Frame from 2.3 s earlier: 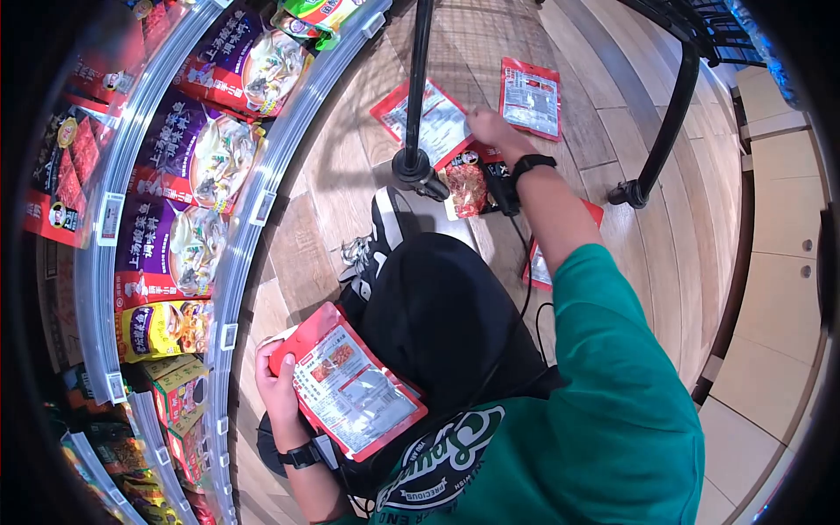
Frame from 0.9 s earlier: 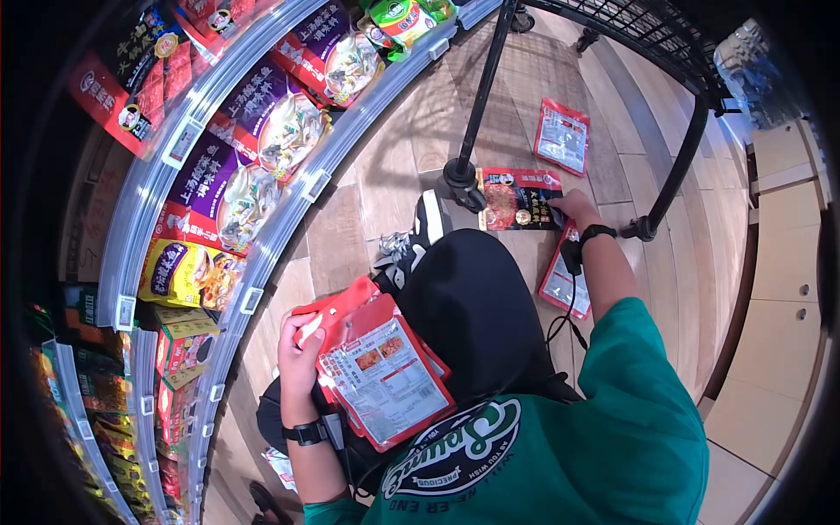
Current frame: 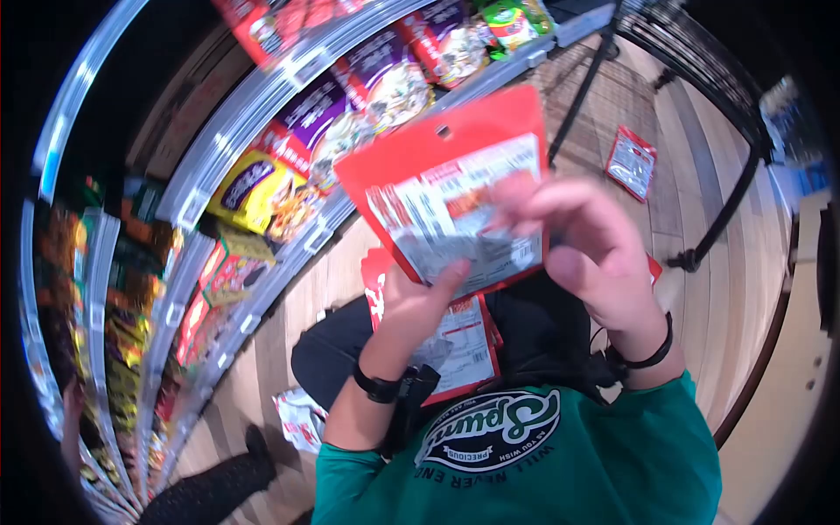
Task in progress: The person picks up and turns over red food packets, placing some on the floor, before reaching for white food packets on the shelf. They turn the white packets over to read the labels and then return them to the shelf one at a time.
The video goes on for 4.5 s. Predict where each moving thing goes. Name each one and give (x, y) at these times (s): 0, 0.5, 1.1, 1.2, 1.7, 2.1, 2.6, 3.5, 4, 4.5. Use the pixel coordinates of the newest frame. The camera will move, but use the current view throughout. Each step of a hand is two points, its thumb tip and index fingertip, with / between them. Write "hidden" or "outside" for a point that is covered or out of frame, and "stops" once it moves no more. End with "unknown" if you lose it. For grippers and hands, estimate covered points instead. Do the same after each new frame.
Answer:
stack of red food packets: (446, 344) (446, 344) (454, 369) (437, 326) (450, 325) (446, 327) (453, 326) (436, 320) (426, 323) (386, 309)
red and black food packet: (449, 197) (413, 236) (453, 281) (465, 313) (482, 304) (480, 309) (482, 327) (429, 329) (418, 336) (354, 331)
red food packet: (631, 163) (631, 163) (631, 163) (631, 163) (631, 163) (635, 155) (627, 279) (612, 293) stops
left hand: (461, 259)/(450, 236) (395, 262)/(398, 243) (380, 259)/(370, 224) (389, 271)/(373, 238) (441, 300)/(437, 255) (437, 303)/(437, 267) (468, 324)/(457, 275) (429, 362)/(390, 324) (431, 367)/(401, 331) (365, 353)/(333, 294)
right hand: (542, 269)/(525, 204) (463, 267)/(453, 231) (505, 308)/(512, 297) (543, 260)/(562, 271) (645, 198)/(639, 207) (656, 177)/(651, 176) (631, 323)/(623, 323) (477, 318)/(477, 296) (464, 314)/(460, 304) (433, 324)/(435, 254)

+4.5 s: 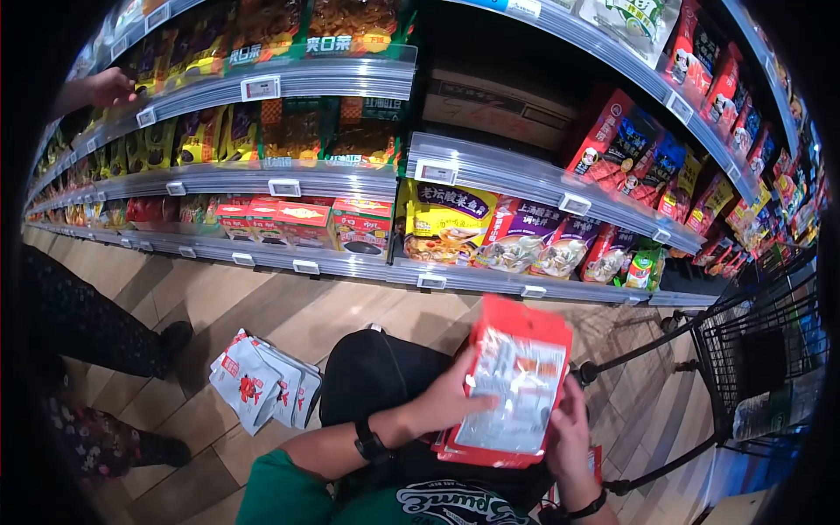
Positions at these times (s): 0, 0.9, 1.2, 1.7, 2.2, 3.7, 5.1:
stack of red food packets: (509, 383) (426, 233) (469, 199) (477, 205) (526, 72) hidden hidden
red and black food packet: (514, 383) (434, 242) (480, 211) (485, 212) hidden hidden hidden
bunch of red food packets: hidden (467, 402) (467, 402) (467, 402) (467, 402) (480, 386) (480, 400)
left hand: (498, 401)/(492, 346) (456, 275)/(430, 236) (495, 247)/(469, 213) (490, 240)/(461, 202) (474, 307)/(477, 302) (479, 309)/(481, 308) (468, 409)/(472, 374)
right hand: (554, 412)/(566, 377) (587, 279)/(560, 253) (548, 253)/(519, 231) (531, 259)/(515, 242) (569, 86)/(558, 88) (524, 70)/(524, 50) (490, 437)/(503, 412)

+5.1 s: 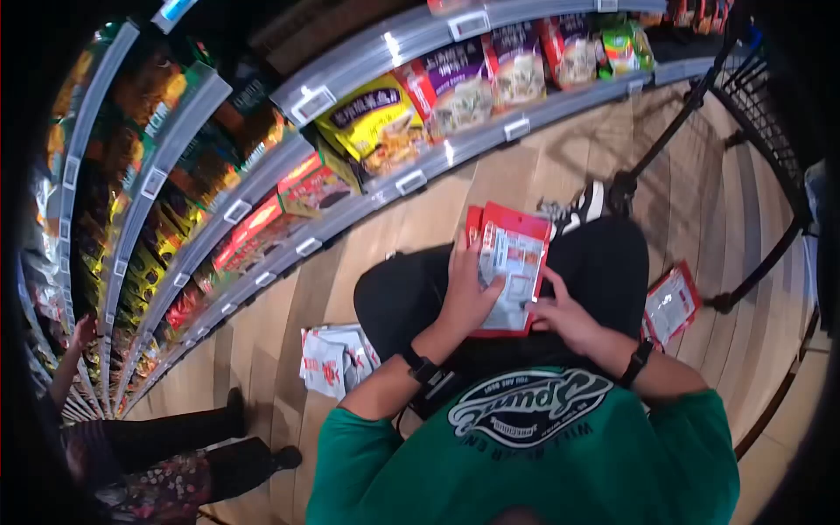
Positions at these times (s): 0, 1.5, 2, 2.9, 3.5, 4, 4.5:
bunch of red food packets: (509, 270) (385, 133) (231, 14) hidden hidden hidden hidden
bunch of red food packets: hidden (474, 282) (474, 282) (480, 279) (468, 272) (411, 160) (366, 138)
left hand: (496, 287)/(480, 249) (421, 202)/(353, 158) (435, 189)/(424, 175) (493, 220)/(491, 216) (491, 261)/(496, 251) (393, 160)/(393, 139) (411, 160)/(404, 136)
right hand: (531, 307)/(540, 271) (469, 178)/(453, 158) outside outside (398, 102)/(384, 80) (526, 219)/(520, 192) (484, 164)/(472, 148)

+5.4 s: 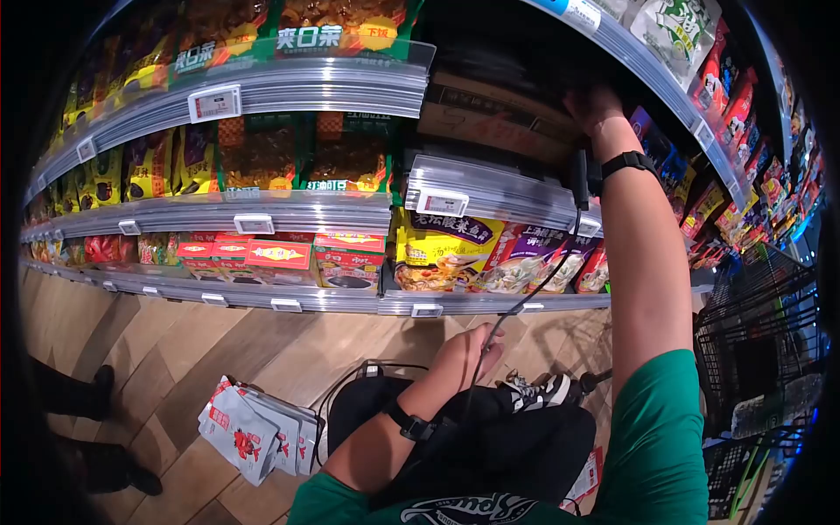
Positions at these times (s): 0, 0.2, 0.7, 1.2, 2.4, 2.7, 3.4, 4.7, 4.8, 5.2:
red food packet: (585, 476) (585, 476) (585, 476) (585, 476) (588, 446) (635, 440) (633, 368) (539, 291) (537, 284) (562, 236)
small stack of red food packets: hidden hidden hidden (580, 474) (577, 450) (616, 444) (600, 383) (551, 283) (546, 274) (554, 236)
left hand: (501, 348)/(498, 333) (506, 351)/(503, 337) (492, 351)/(495, 339) (501, 354)/(495, 341) (514, 396)/(512, 386) (522, 394)/(523, 385) (577, 396)/(581, 382) (495, 300)/(506, 265) (481, 282)/(503, 253) (490, 276)/(505, 275)
right hand: (580, 72)/(574, 71) (582, 79)/(585, 79) (599, 131)/(595, 114) (601, 475)/(591, 486) (586, 459)/(579, 456) (627, 455)/(624, 454) (639, 361)/(631, 353) (545, 369)/(552, 324) (544, 358)/(550, 320) (594, 278)/(564, 250)

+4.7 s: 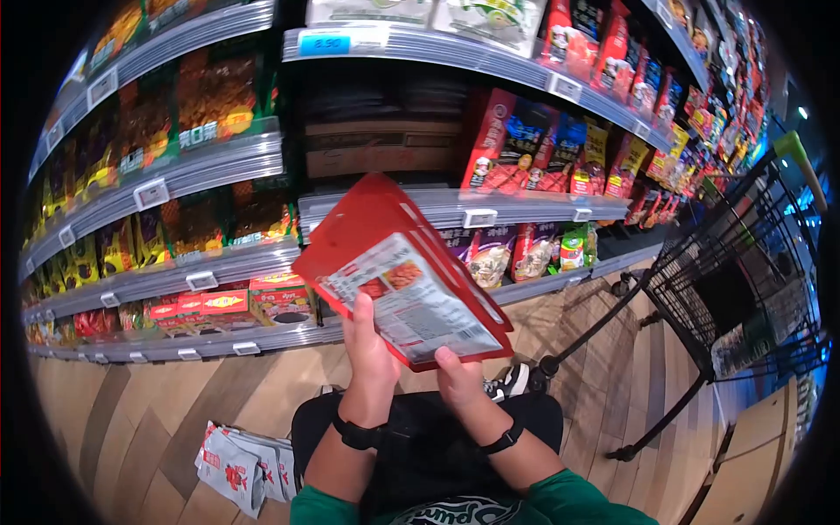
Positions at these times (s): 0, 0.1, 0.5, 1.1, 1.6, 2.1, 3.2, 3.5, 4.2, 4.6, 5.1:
red food packet: (400, 282) (399, 276) (414, 229) (355, 74) hidden hidden hidden hidden hidden hidden hidden
small stack of red food packets: (413, 273) (409, 267) (413, 233) (355, 74) hidden hidden hidden hidden hidden hidden hidden
white food packet: (230, 471) (230, 471) (230, 471) (230, 471) (230, 471) (230, 471) (230, 471) (230, 468) (229, 459) (231, 456) (175, 404)
left hand: (350, 296)/(369, 268) (342, 285)/(364, 258) (352, 279)/(372, 276) (390, 314)/(392, 318) (386, 315)/(388, 318) (398, 320)/(397, 321) (245, 396)/(252, 398) (240, 435)/(241, 430) (252, 455)/(233, 454) (221, 457)/(215, 460) (155, 449)/(159, 451)
right hand: (435, 352)/(444, 312) (434, 343)/(443, 309) (460, 259)/(433, 243) (366, 62)/(356, 64) (361, 94)/(365, 95) (327, 113)/(318, 75) (700, 379)/(705, 329) (725, 413)/(741, 366) (351, 407)/(348, 397) (291, 451)/(291, 446) (417, 464)/(396, 448)

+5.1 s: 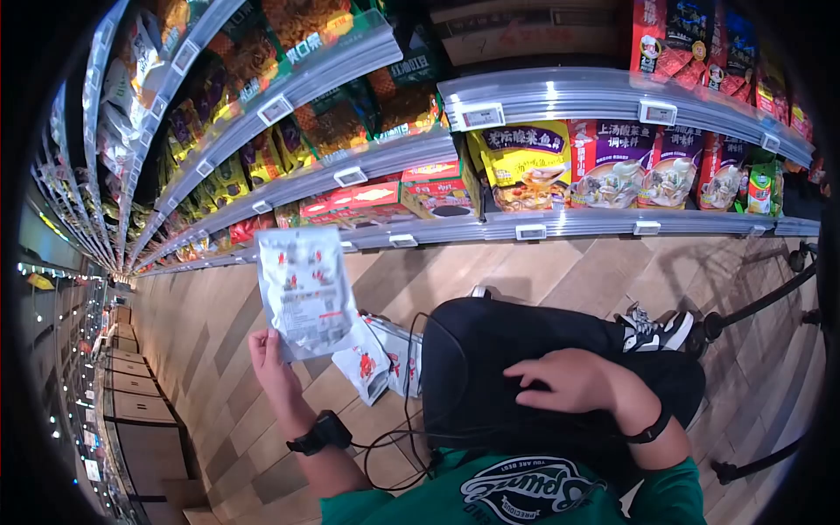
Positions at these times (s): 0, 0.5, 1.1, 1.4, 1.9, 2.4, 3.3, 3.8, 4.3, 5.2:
white food packet: (307, 291) (655, 183) (656, 188) (643, 202) (637, 211) (633, 212) (640, 217) (636, 215) (634, 214) (627, 215)
left hand: (270, 331)/(274, 334) (576, 230)/(569, 220) (604, 210)/(607, 207) (585, 231)/(591, 227) (578, 239)/(584, 235) (580, 242)/(581, 231) (602, 267)/(591, 234) (592, 259)/(584, 232) (590, 253)/(584, 231) (591, 247)/(582, 220)
right hand: (524, 400)/(512, 373) (680, 253)/(677, 222) (679, 247)/(675, 229) (662, 257)/(652, 243) (659, 254)/(649, 243) (654, 259)/(644, 246) (655, 252)/(646, 242) (652, 255)/(644, 243) (663, 252)/(643, 241) (639, 267)/(635, 252)

